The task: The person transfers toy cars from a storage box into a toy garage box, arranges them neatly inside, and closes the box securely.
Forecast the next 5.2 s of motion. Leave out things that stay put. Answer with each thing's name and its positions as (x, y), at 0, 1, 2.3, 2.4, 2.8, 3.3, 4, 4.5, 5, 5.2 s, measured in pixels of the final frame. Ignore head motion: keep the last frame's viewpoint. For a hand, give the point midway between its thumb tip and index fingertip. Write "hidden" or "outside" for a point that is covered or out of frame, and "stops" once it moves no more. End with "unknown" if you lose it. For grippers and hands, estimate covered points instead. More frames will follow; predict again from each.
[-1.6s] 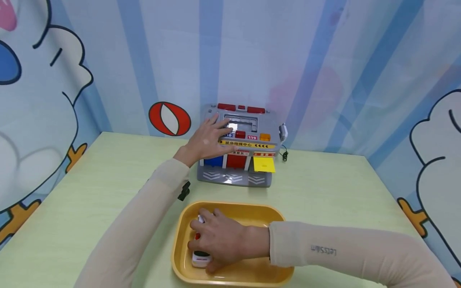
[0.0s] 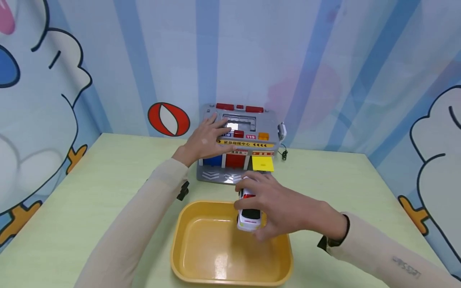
white toy ambulance car: (249, 207) (284, 186) (269, 190) (267, 190) (259, 187) (255, 182) (254, 180) (254, 177) (253, 173) (253, 172)
right hand: (241, 216) (272, 193) (256, 195) (255, 195) (249, 192) (246, 186) (247, 184) (248, 180) (248, 175) (255, 181)

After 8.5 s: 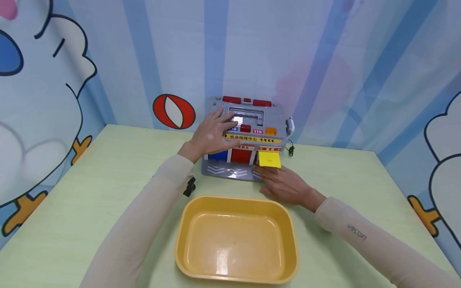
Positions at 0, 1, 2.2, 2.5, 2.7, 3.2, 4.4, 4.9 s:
right hand: (254, 179) (258, 179) (265, 175) (263, 176) (262, 176) (261, 176) stops

